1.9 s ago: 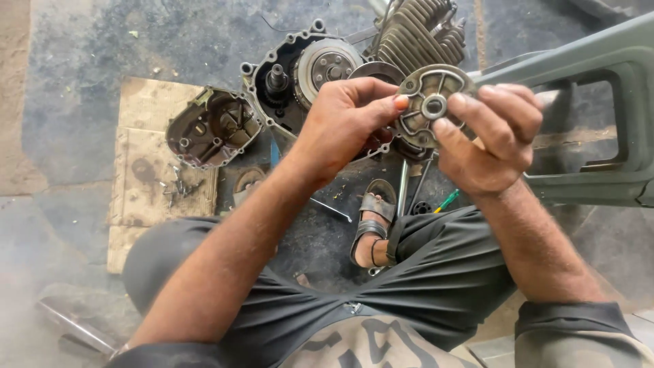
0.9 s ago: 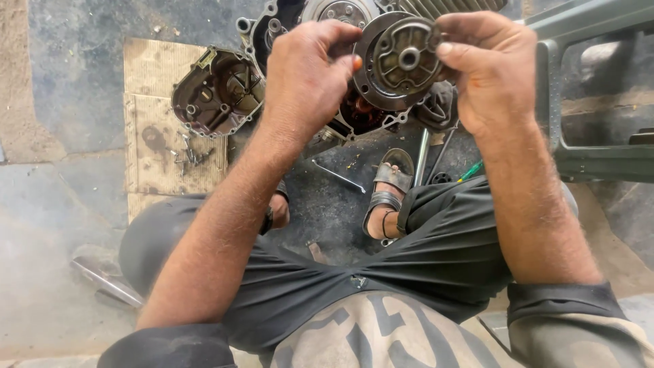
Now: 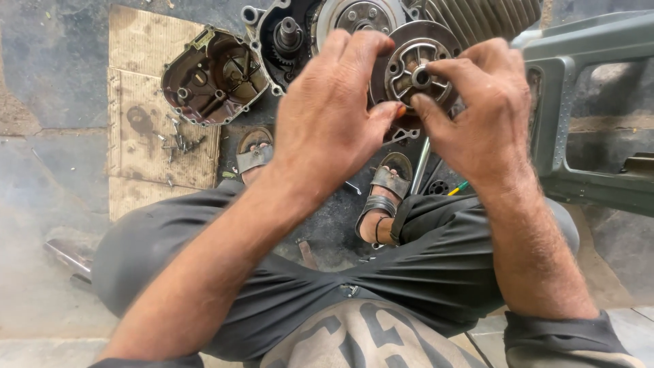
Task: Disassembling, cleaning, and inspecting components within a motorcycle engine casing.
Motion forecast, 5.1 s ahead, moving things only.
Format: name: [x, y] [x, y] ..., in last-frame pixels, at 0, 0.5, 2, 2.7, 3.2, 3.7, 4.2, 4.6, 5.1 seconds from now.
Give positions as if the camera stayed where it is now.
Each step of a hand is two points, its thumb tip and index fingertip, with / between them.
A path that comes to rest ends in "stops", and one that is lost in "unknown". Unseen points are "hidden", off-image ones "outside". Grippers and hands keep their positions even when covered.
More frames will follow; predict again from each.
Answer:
round ribbed metal cover: [421, 77] [426, 84] [415, 115] [405, 104] [405, 103] [409, 107] [428, 108] [415, 108] [402, 96]
left hand: [399, 107]/[382, 44] [340, 84]/outside [342, 85]/[322, 0] [360, 93]/[354, 51] [364, 89]/[358, 51] [357, 83]/[350, 54] [352, 72]/[342, 46] [348, 78]/[337, 43] [362, 98]/[343, 16]
right hand: [424, 89]/[439, 59] [423, 86]/[426, 89] [399, 106]/[403, 114] [405, 99]/[403, 98] [399, 98]/[404, 100] [405, 99]/[404, 102] [423, 98]/[421, 93] [407, 100]/[403, 99] [414, 91]/[418, 90]

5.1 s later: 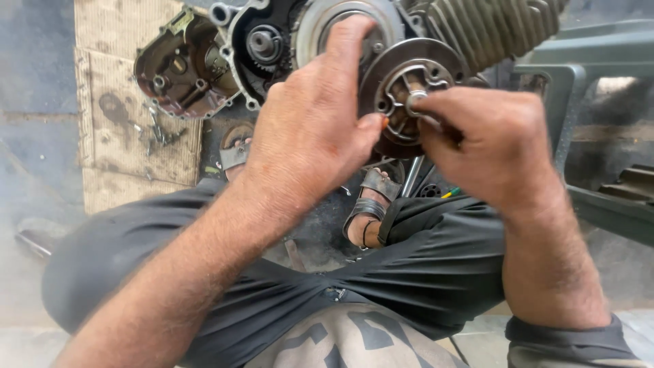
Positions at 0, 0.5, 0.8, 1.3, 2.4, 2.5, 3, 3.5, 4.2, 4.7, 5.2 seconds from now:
round ribbed metal cover: [416, 98] [397, 70] stops
steel T-handle socket wrench: hidden [452, 166] [452, 166] hidden [464, 150] [468, 143] [587, 185] [558, 196] [531, 150] [505, 163] [488, 233]
left hand: [381, 111]/[367, 20] [410, 123]/[391, 12] [395, 151]/[399, 38] [419, 148]/[428, 89] [426, 156]/[463, 68] [423, 162]/[446, 72] [409, 150]/[426, 69] [397, 138]/[411, 53] [394, 142]/[410, 59] [412, 146]/[365, 81] [407, 137]/[337, 41]
right hand: [440, 103]/[446, 104] [454, 125]/[503, 47] [553, 157]/[563, 113] [450, 201]/[453, 201] [439, 137]/[443, 140] [442, 144]/[452, 147] [546, 184]/[567, 165] [549, 189]/[585, 158] [518, 159]/[553, 120] [491, 168]/[511, 132] [492, 205]/[504, 184]

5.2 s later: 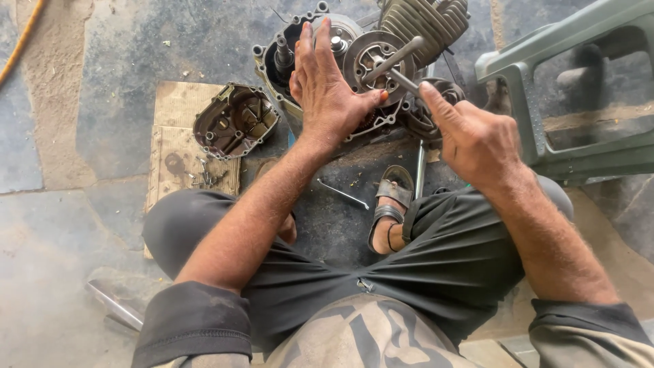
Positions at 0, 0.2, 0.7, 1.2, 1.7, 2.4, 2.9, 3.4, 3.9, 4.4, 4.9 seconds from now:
steel T-handle socket wrench: [411, 86] [428, 89] [454, 64] [478, 49] [484, 45] [472, 50] [478, 54] [477, 50] [439, 52] [430, 52] [417, 68]
left hand: [382, 97]/[322, 22] [383, 95]/[320, 21] [374, 94]/[323, 18] [326, 55]/[343, 34] [334, 44]/[335, 24] [330, 46]/[332, 33] [337, 65]/[337, 43] [324, 69]/[331, 39] [331, 59]/[344, 23] [368, 142]/[377, 98] [365, 133]/[380, 95]
right hand: [438, 112]/[430, 81] [451, 116]/[444, 86] [468, 100]/[472, 69] [483, 84]/[496, 50] [486, 80]/[502, 43] [477, 85]/[493, 49] [479, 84]/[495, 47] [479, 80]/[492, 47] [454, 85]/[459, 52] [446, 90]/[449, 55] [440, 99]/[438, 67]

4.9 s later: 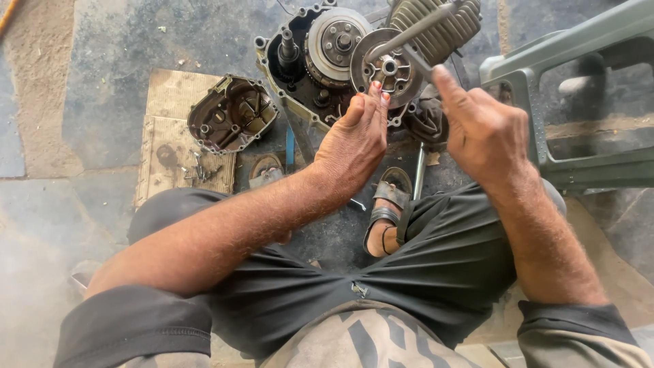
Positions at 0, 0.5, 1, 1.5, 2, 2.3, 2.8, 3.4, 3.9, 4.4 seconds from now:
steel T-handle socket wrench: [421, 64] [446, 74] [437, 85] [433, 88] [411, 90] [433, 83] [417, 83] [419, 96] [440, 89] [489, 56]
left hand: [364, 130]/[381, 91] [362, 127]/[378, 88] [360, 140]/[371, 93] [364, 110]/[375, 61] [335, 125]/[371, 70] [337, 126]/[371, 71] [339, 123]/[368, 70] [334, 113]/[365, 74] [335, 112]/[363, 76] [334, 107]/[366, 72]
right hand: [444, 98]/[443, 64] [464, 111]/[464, 80] [466, 126]/[453, 94] [459, 125]/[449, 94] [447, 126]/[431, 95] [457, 118]/[443, 90] [451, 116]/[437, 92] [454, 129]/[442, 100] [462, 124]/[458, 95] [493, 99]/[506, 67]

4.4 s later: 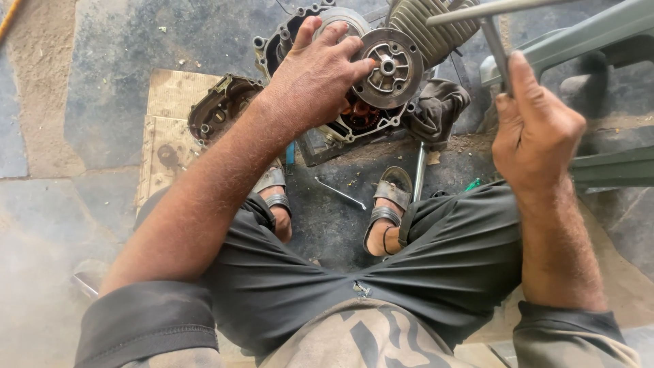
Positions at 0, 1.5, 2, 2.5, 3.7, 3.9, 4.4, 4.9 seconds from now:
steel T-handle socket wrench: [497, 49] hidden hidden hidden hidden [569, 26] [592, 12] [514, 101]
left hand: [335, 102]/[369, 65] [233, 206]/[227, 206] [237, 160]/[234, 155] [219, 157]/[220, 158] [374, 68]/[378, 63] [374, 72]/[381, 71] [377, 95]/[399, 64] [382, 93]/[373, 87]

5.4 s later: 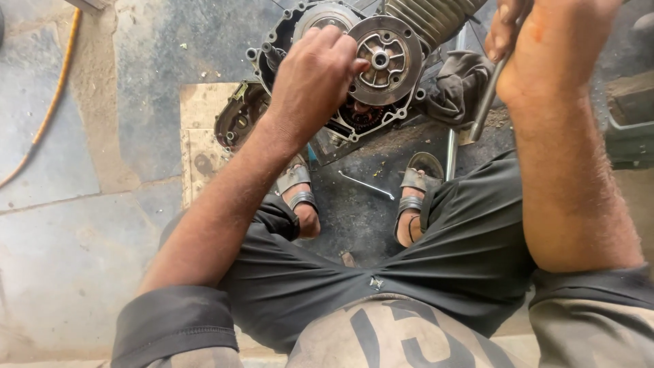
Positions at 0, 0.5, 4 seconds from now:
steel T-handle socket wrench: [503, 61] [481, 68] [531, 58]
left hand: [363, 64]/[344, 59] [370, 62]/[373, 53] [218, 173]/[218, 177]
right hand: outside outside/[470, 13] outside

